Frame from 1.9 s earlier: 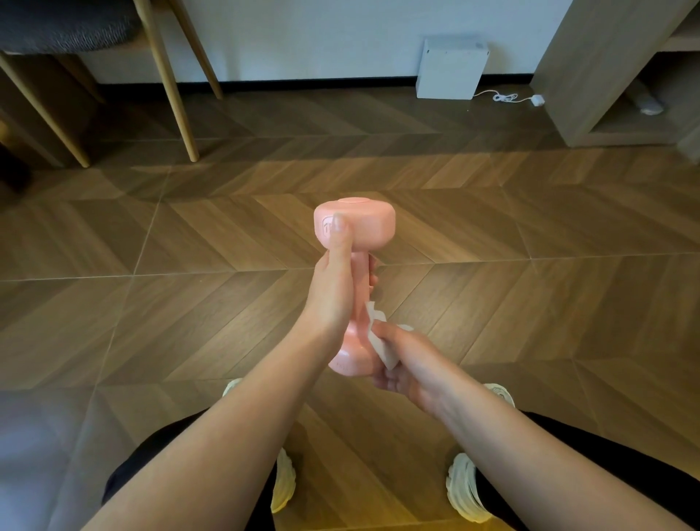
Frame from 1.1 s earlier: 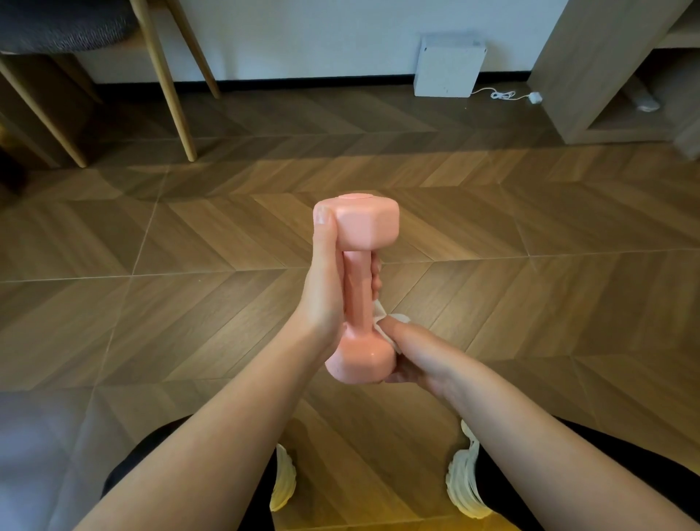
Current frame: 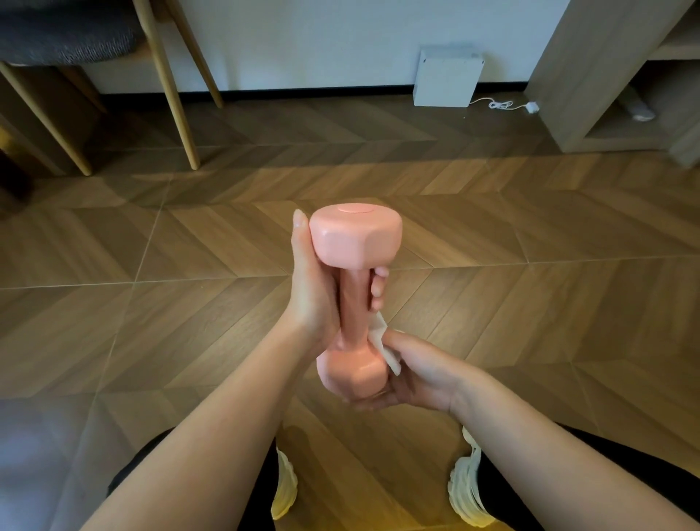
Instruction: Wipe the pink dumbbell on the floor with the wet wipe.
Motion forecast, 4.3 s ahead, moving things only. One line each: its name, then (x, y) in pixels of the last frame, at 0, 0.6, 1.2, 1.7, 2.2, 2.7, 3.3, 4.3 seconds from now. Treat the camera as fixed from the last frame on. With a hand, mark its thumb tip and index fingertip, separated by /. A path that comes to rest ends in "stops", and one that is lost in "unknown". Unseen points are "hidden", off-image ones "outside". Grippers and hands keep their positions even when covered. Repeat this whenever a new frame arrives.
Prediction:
pink dumbbell: (354, 300) (365, 291) (433, 295) (382, 273) (363, 296) (345, 310) (349, 310) (342, 296)
white wet wipe: (383, 343) (393, 325) (467, 341) (419, 307) (407, 332) (395, 348) (401, 344) (394, 334)
left hand: (304, 211)/(396, 249) (332, 219)/(390, 247) unknown
right hand: (363, 344)/(348, 349) (381, 323)/(371, 328) (439, 332)/(427, 364) (395, 311)/(377, 315) (388, 325)/(392, 341) (373, 343)/(378, 354) (378, 332)/(382, 354) (382, 333)/(380, 350)

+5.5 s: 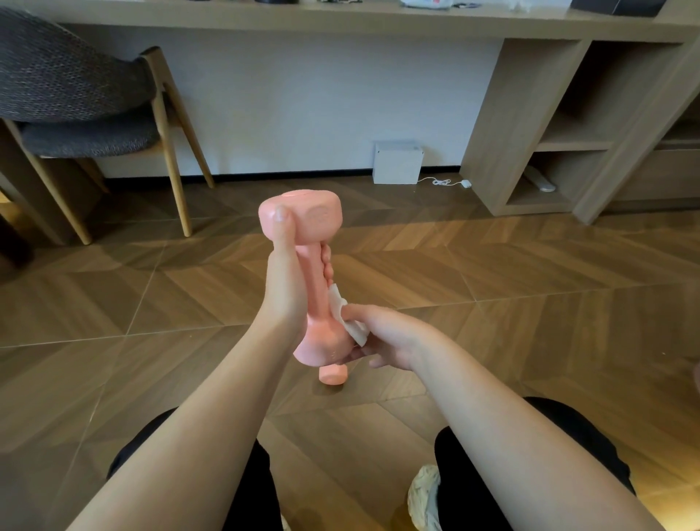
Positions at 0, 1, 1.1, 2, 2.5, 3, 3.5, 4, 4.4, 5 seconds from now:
pink dumbbell: (313, 278) (324, 281) (325, 274) (324, 297) (332, 308) (335, 295) (312, 302) (301, 306) (299, 319) (309, 319)
white wet wipe: (348, 316) (354, 314) (354, 304) (373, 289) (371, 280) (387, 233) (344, 244) (364, 265) (339, 263) (360, 261)
left hand: (282, 208)/(329, 255) (273, 201)/(352, 251) (288, 200)/(349, 252) (303, 216)/(348, 272) (344, 237)/(356, 279) (366, 255)/(364, 273) (377, 291)/(359, 294) (339, 273)/(331, 296) (370, 302)/(343, 312) (336, 255)/(333, 306)
right hand: (339, 319)/(331, 331) (332, 313)/(326, 329) (337, 311)/(332, 329) (374, 288)/(379, 290) (379, 280)/(369, 272) (400, 249)/(382, 243) (380, 258)/(350, 242) (383, 262)/(354, 255) (377, 257)/(345, 255) (383, 257)/(350, 260)

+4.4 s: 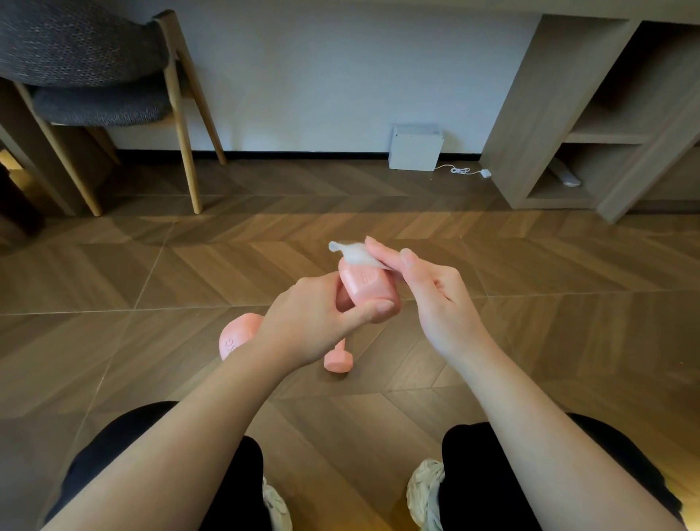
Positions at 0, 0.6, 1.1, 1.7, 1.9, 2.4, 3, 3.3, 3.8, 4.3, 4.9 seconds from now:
pink dumbbell: (310, 311) (321, 313) (309, 316) (317, 324) (309, 318) (321, 288) (289, 274) (289, 272) (271, 265) (276, 263) (294, 268)
white wet wipe: (357, 254) (379, 253) (357, 263) (371, 276) (375, 285) (385, 277) (347, 282) (359, 272) (348, 286) (363, 272) (347, 297)
left hand: (387, 298)/(357, 306) (355, 246)/(347, 299) (393, 316)/(355, 315) (389, 315)/(366, 310) (383, 335)/(351, 311) (341, 298)/(345, 273) (287, 234)/(285, 251) (284, 234)/(278, 252) (264, 229)/(258, 250) (270, 228)/(266, 247) (297, 218)/(308, 246)
right hand: (399, 250)/(363, 245) (405, 250)/(368, 251) (396, 250)/(363, 255) (380, 274)/(373, 268) (374, 273)/(362, 257) (376, 274)/(369, 273) (330, 289)/(344, 253) (350, 256)/(338, 257) (326, 302)/(327, 255) (340, 280)/(335, 250) (326, 315)/(341, 256)

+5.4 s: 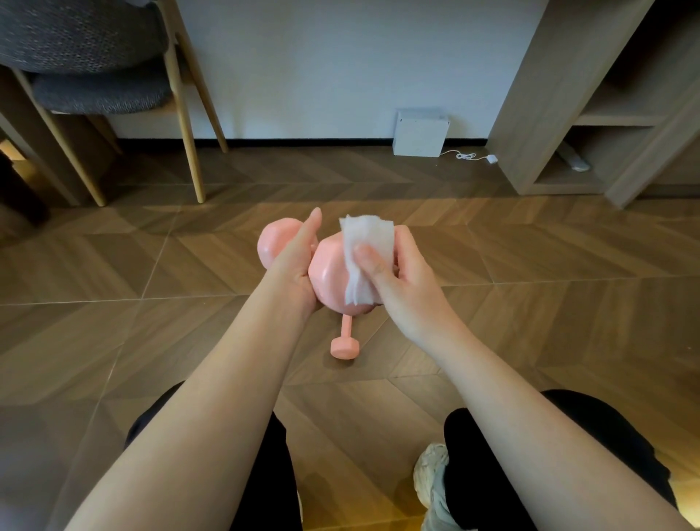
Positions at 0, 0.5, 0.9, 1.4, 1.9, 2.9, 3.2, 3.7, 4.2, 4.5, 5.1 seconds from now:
pink dumbbell: (314, 258) (309, 263) (300, 249) (288, 258) (292, 254) (292, 255) (298, 256) (297, 262) (302, 258) (299, 256) (304, 254)
white wet wipe: (366, 255) (343, 292) (355, 282) (343, 290) (354, 280) (353, 286) (358, 279) (366, 275) (358, 287) (369, 271) (369, 271)
left hand: (329, 213)/(344, 247) (323, 220)/(339, 259) (288, 200)/(298, 225) (276, 219)/(272, 239) (279, 209)/(278, 226) (277, 211)/(272, 228) (287, 215)/(278, 230) (291, 221)/(279, 233) (296, 216)/(292, 230) (290, 212)/(285, 233) (297, 208)/(287, 229)
right hand: (357, 245)/(364, 249) (324, 313)/(354, 248) (331, 268)/(339, 252) (321, 297)/(341, 241) (339, 271)/(341, 250) (328, 289)/(343, 257) (345, 251)/(341, 263) (364, 248)/(337, 273) (331, 276)/(350, 259) (367, 244)/(359, 253) (365, 246)/(341, 265)

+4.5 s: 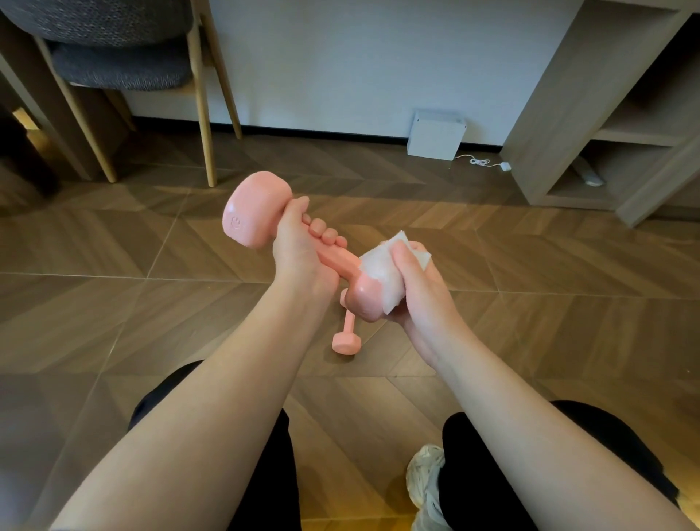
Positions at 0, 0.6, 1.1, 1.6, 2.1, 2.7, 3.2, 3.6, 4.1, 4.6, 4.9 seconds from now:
white wet wipe: (388, 268) (389, 268) (377, 279) (385, 263) (376, 271) (372, 269) (372, 272) (371, 282) (360, 290) stops
left hand: (313, 202)/(307, 223) (321, 199)/(310, 219) (319, 203)/(315, 220) (311, 199)/(303, 219) (311, 196)/(303, 215) (305, 200)/(302, 216) (303, 203)/(300, 223) (307, 201)/(300, 221) (304, 199)/(301, 216) (299, 198)/(292, 218) (305, 201)/(302, 218)
right hand: (389, 241)/(380, 249) (387, 242)/(362, 259) (364, 254)/(362, 260) (376, 248)/(352, 268) (360, 277)/(355, 257) (352, 280)/(360, 244) (356, 269)/(367, 236) (362, 266)/(356, 254) (345, 295)/(366, 239) (355, 273)/(350, 256) (352, 288)/(370, 246)

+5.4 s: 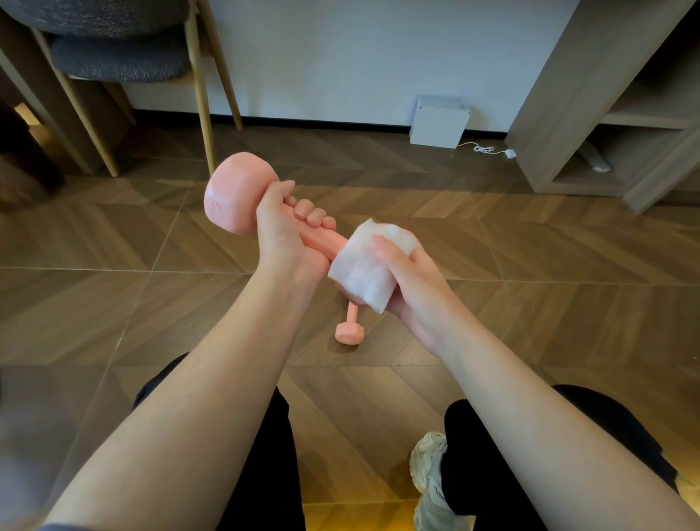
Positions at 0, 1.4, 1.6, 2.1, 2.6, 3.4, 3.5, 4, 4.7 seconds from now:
pink dumbbell: (310, 233) (314, 234) (315, 234) (317, 232) (319, 228) (321, 236) (323, 235) (333, 240) (345, 250)
white wet wipe: (369, 263) (370, 276) (375, 264) (380, 262) (372, 276) (382, 264) (385, 265) (376, 275) (379, 288)
left hand: (300, 187)/(293, 208) (309, 183)/(298, 205) (313, 184)/(301, 205) (317, 182)/(304, 203) (318, 174)/(306, 194) (325, 187)/(306, 204) (327, 188)/(308, 205) (353, 196)/(329, 211) (377, 213)/(332, 220)
right hand: (364, 240)/(353, 246) (362, 247)/(349, 249) (379, 231)/(348, 250) (379, 234)/(348, 257) (366, 243)/(346, 260) (386, 227)/(356, 254) (385, 226)/(354, 254) (371, 279)/(347, 279) (361, 290)/(347, 291)

